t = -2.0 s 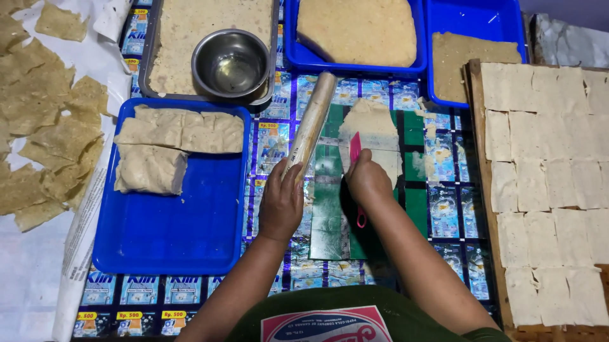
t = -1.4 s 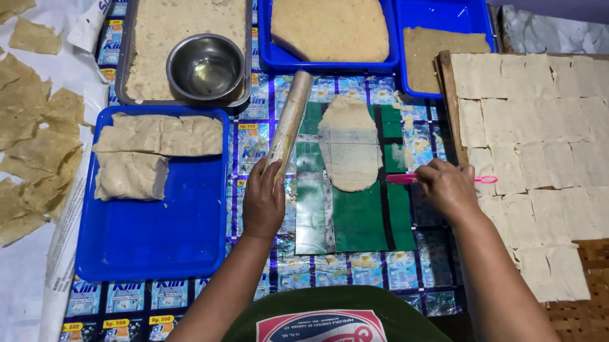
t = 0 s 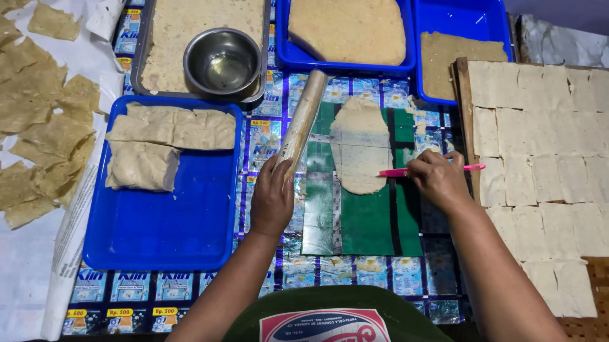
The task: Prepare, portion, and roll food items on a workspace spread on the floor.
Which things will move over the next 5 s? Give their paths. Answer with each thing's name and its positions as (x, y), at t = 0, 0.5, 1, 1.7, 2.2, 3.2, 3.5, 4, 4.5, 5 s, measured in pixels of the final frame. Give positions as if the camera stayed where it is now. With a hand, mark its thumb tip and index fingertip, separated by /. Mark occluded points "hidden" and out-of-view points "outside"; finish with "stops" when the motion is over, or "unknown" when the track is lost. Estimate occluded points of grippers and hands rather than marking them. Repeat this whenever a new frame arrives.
pink spatula: (430, 170) (386, 165) (405, 220) (384, 231) (356, 219) (431, 217) (426, 176) (412, 142) (406, 181) (387, 190)
small dough scrap: hidden hidden (358, 187) (358, 187) (333, 183) (319, 173) stops
left hand: (290, 178)/(291, 160) (289, 178)/(290, 160) (288, 178)/(289, 162) (288, 180)/(290, 164) (287, 182)/(288, 165) (288, 178)/(289, 163) (286, 177)/(288, 161) (287, 178)/(289, 163) (323, 180)/(322, 163) (361, 161)/(367, 156)
right hand: (415, 175)/(416, 174) (372, 173)/(373, 170) (401, 203)/(398, 207) (381, 211)/(382, 216) (352, 210)/(357, 204) (418, 207)/(408, 191) (409, 165)/(402, 157) (405, 137)/(413, 142) (408, 177)/(397, 188) (381, 184)/(381, 192)

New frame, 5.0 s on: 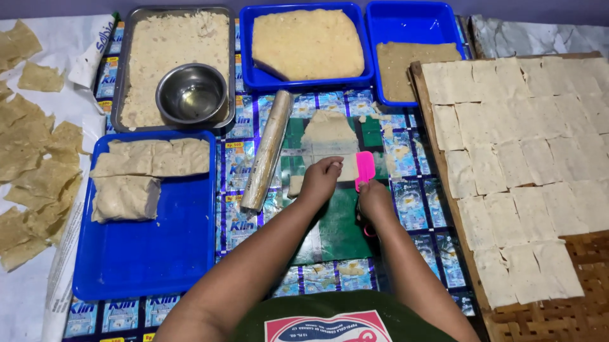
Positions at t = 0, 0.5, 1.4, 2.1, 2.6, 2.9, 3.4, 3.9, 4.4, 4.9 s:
pink spatula: (367, 190) (337, 192) (345, 198) (366, 213) (377, 200) stops
thin rectangular dough piece: (343, 168) (334, 171) (330, 175) (311, 167) (382, 184) (453, 213) (569, 242) (577, 243) (577, 240) (572, 258)
left hand: (337, 166)/(343, 160) (322, 157)/(334, 165) (330, 162)/(333, 171) (305, 157)/(302, 152) (367, 168)/(368, 161) (433, 189)/(432, 187) (548, 211)/(552, 211) (565, 215)/(569, 216) (570, 213)/(564, 208) (542, 204)/(554, 193)
right hand: (361, 186)/(364, 194) (341, 203)/(342, 193) (342, 202)/(348, 205) (359, 210)/(372, 198) (424, 188)/(387, 182) (507, 225)/(469, 211) outside/(592, 262) outside/(594, 269) outside/(588, 266) outside

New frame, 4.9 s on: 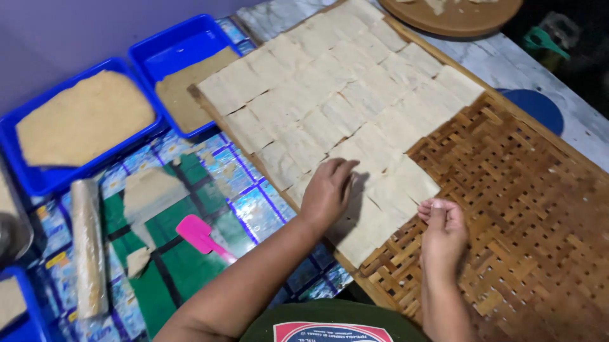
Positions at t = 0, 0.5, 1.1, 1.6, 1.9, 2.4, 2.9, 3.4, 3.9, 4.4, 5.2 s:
plastic-wrapped rolling pin: (88, 248) (100, 255) (101, 255) (98, 256) (100, 256) (99, 257) (100, 260) (97, 258) (104, 246) (102, 241) (109, 251)
pink spatula: (215, 248) (224, 259) (185, 276) (198, 241) (169, 246) (203, 222) (241, 229) (189, 221) (193, 215) (202, 202) (183, 173)
flattened dough sheet: (152, 193) (152, 193) (152, 193) (156, 207) (161, 206) (150, 211) (157, 206) (159, 206) (164, 201) (154, 203) (162, 206)
small dough scrap: (138, 261) (138, 261) (141, 264) (149, 213) (156, 211) hidden hidden hidden hidden hidden hidden
left hand: (352, 178)/(356, 162) (139, 291)/(123, 276) (114, 307)/(100, 294) (108, 308)/(95, 294) (109, 308)/(99, 295) (121, 307)/(116, 292) (169, 257)/(156, 239) (127, 258)/(118, 240) (120, 262)/(82, 255) (114, 259)/(90, 255) (115, 264)/(98, 259)
right hand: (441, 205)/(434, 202) (232, 270)/(226, 250) (193, 277)/(179, 271) (203, 244)/(199, 233) (179, 254)/(164, 243) (206, 221)/(207, 215) (247, 230)/(244, 224) (200, 222)/(182, 210) (204, 224)/(192, 208) (215, 210)/(209, 205) (193, 173)/(191, 173)

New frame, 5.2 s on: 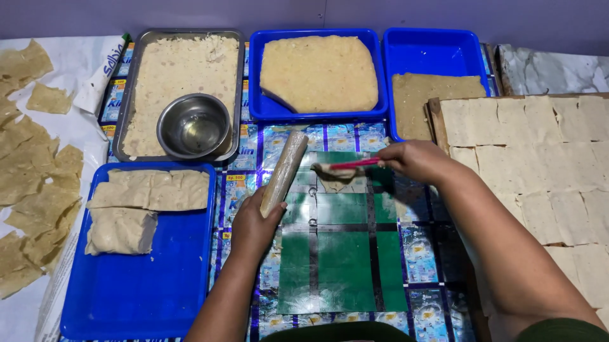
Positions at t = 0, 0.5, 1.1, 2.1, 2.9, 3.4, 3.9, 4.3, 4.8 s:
plastic-wrapped rolling pin: (277, 186) (278, 187) (279, 200) (331, 185) (338, 180) (338, 184) (333, 195) (332, 212) (332, 217)
pink spatula: (379, 161) (372, 194) (366, 191) (283, 255) stops
flattened dough sheet: (339, 176) (333, 184) (333, 171) (332, 204) stops
left hand: (286, 205)/(268, 189) (285, 209)/(268, 191) (280, 227)/(260, 208) (321, 206)/(323, 177) (309, 158)/(302, 165) (311, 152)/(302, 138) (303, 175)/(300, 155) (306, 198)/(300, 177) (307, 216)/(300, 191)
right hand: (386, 165)/(380, 163) (384, 197)/(360, 181) (373, 199)/(359, 174) (364, 165)/(376, 170) (370, 160)/(376, 171) (361, 153)/(368, 146) (358, 175)/(362, 155) (354, 201)/(363, 176) (351, 222)/(369, 191)

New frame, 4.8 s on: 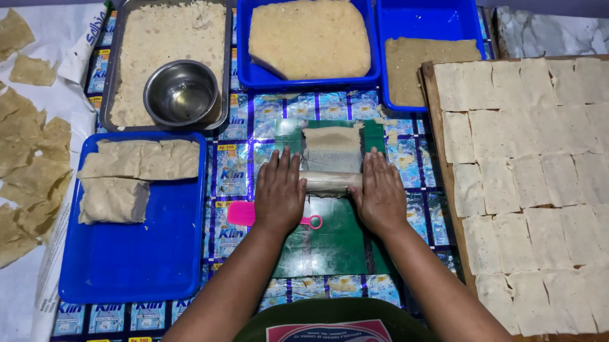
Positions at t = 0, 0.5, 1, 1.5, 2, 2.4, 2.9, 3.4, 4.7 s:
plastic-wrapped rolling pin: (330, 181) (331, 157) (330, 163) (324, 184) (323, 212) (327, 195) (330, 180) (329, 156) (274, 151)
pink spatula: (266, 216) (266, 216) (266, 216) (266, 216) (266, 216) (266, 216) (266, 216) (266, 216) (419, 191)
left hand: (305, 179)/(298, 156) (300, 122)/(292, 100) (291, 139)/(286, 110) (289, 166)/(287, 139) (300, 219)/(293, 192) (303, 205)/(294, 178) (307, 180)/(298, 153) (303, 123)/(287, 104) (251, 184)/(243, 163)
right hand: (348, 186)/(366, 154) (353, 122)/(361, 98) (356, 141)/(360, 121) (347, 160)/(352, 138) (351, 218)/(361, 188) (354, 210)/(366, 179) (354, 179)/(371, 149) (354, 115)/(367, 93) (399, 191)/(400, 187)

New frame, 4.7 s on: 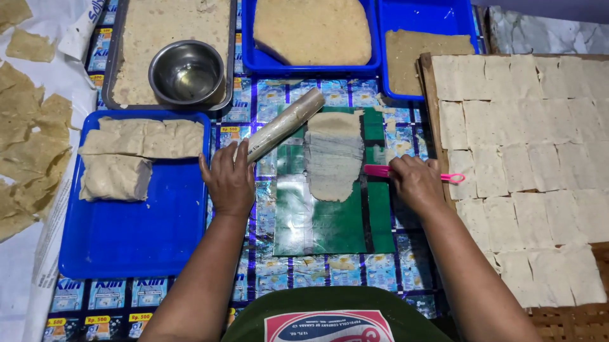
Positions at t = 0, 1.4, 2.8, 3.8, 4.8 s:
pink spatula: (412, 175) (380, 212) (412, 162) (382, 139) (326, 235)
right hand: (392, 176)/(394, 172) (370, 202)/(378, 203) (389, 162)/(392, 161) (360, 145)/(358, 144) (314, 225)/(322, 223)

